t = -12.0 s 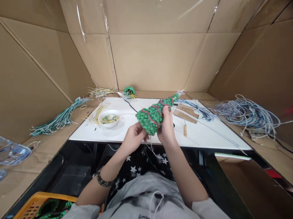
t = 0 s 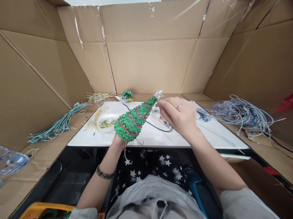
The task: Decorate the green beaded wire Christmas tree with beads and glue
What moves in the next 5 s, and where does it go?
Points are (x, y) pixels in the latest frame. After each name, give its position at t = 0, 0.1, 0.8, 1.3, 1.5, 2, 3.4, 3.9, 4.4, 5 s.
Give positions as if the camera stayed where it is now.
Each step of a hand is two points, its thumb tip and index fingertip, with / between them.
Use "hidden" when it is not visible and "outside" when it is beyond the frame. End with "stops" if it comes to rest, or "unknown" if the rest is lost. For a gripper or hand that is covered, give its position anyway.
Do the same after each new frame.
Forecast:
green Christmas tree with red garland and star: hidden (135, 120) (137, 119) (137, 119) (137, 119) (136, 119) (146, 119) stops
right hand: (163, 103)/(158, 106) (160, 102)/(156, 105) (152, 103)/(150, 104) (153, 101)/(151, 102) (155, 100)/(152, 101) (154, 100)/(153, 101) (151, 106)/(150, 111) stops

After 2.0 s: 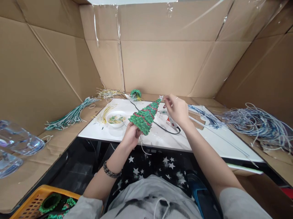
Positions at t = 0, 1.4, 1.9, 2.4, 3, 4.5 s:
green Christmas tree with red garland and star: (146, 117) (155, 119) stops
left hand: (142, 126)/(139, 123) (151, 132)/(155, 129) (145, 124)/(145, 126) (143, 123)/(144, 123) (148, 128)/(147, 129) (148, 125)/(149, 125)
right hand: (165, 100)/(163, 101) (160, 106)/(159, 111) stops

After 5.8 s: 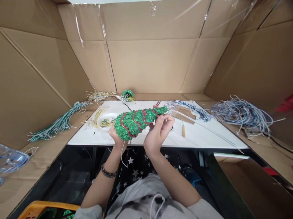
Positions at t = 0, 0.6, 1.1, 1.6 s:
green Christmas tree with red garland and star: (137, 121) (147, 119) (150, 120) (146, 123)
left hand: (117, 120)/(125, 121) (138, 125)/(138, 132) (143, 129)/(138, 137) (142, 125)/(142, 125)
right hand: (162, 116)/(161, 119) (169, 107)/(167, 110) (173, 108)/(171, 112) (167, 109)/(166, 111)

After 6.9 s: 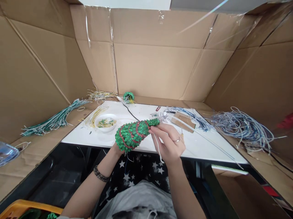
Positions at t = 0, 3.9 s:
right hand: (152, 130)/(150, 129) (163, 133)/(161, 133)

